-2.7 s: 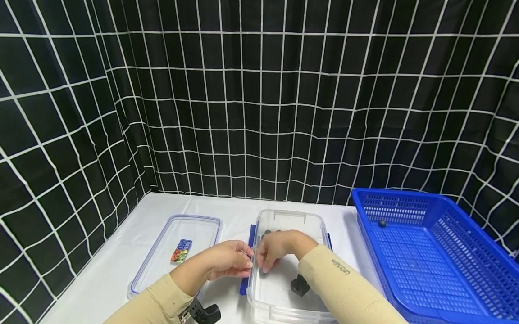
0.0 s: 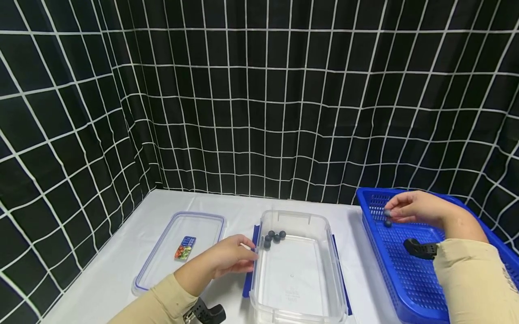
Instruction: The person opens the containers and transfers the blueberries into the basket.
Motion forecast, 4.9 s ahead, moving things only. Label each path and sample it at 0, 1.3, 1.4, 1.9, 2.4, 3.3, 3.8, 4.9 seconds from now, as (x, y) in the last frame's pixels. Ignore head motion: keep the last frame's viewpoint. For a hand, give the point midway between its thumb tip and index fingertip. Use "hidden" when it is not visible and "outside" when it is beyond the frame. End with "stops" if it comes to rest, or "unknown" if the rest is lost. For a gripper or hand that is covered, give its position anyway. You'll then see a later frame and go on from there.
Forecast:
dark blueberry: (387, 212) (400, 228) (400, 228) hidden hidden hidden hidden hidden
right hand: (386, 208) (397, 223) (398, 223) (397, 215) (367, 196) (298, 211) (282, 218) (279, 233)

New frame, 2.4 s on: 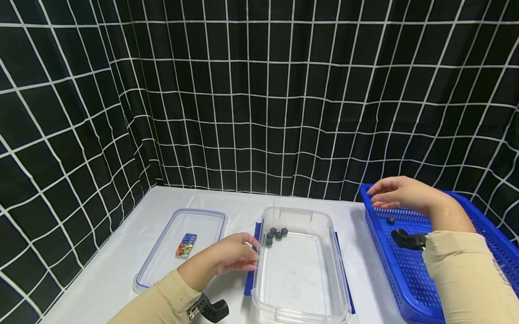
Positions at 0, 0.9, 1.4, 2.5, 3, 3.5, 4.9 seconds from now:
dark blueberry: (268, 242) (268, 242) (268, 242) (268, 242) (268, 242) (268, 241) (282, 207)
right hand: (371, 194) (300, 208) (285, 216) (281, 230) (282, 232) (281, 235) (293, 204)

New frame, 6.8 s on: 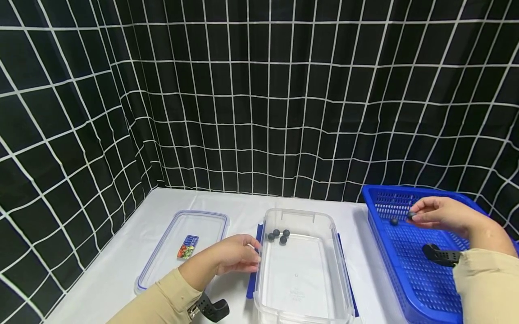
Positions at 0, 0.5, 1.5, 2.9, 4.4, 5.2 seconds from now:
dark blueberry: (410, 215) (417, 224) hidden hidden hidden hidden
right hand: (409, 212) (414, 220) (405, 201) (295, 206) (291, 230) (294, 237)

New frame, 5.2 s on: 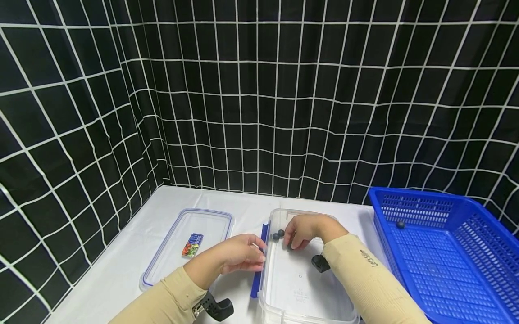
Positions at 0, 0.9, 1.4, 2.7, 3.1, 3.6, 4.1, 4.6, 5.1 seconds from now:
dark blueberry: (289, 247) (272, 280) (272, 280) (272, 286) (275, 318) hidden hidden hidden hidden
right hand: (299, 238) (294, 236) (287, 242) (284, 271) (286, 269) (293, 284) (303, 301) (314, 296) (331, 305)

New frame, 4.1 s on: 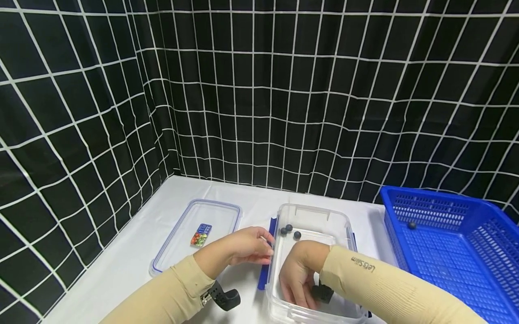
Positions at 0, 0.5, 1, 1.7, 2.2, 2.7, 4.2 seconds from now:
dark blueberry: hidden hidden hidden hidden (293, 254) (302, 220) (430, 211)
right hand: (310, 297) (321, 292) (338, 302) (307, 295) (304, 248) (312, 217) (428, 209)

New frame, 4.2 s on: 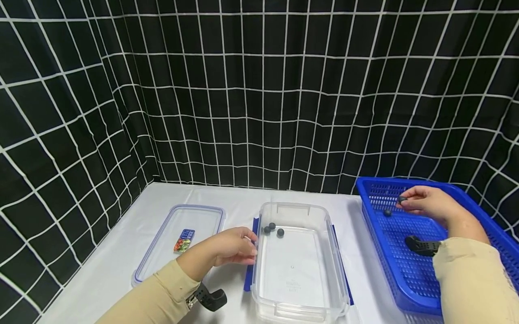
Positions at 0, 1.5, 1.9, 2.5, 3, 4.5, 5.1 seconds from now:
dark blueberry: (401, 199) hidden (404, 230) stops
dark blueberry: (281, 232) (281, 232) (281, 232) (281, 232) (281, 232) (273, 241) (271, 223)
right hand: (399, 197) (330, 176) (296, 188) (282, 210) (286, 219) (286, 234) (284, 218)

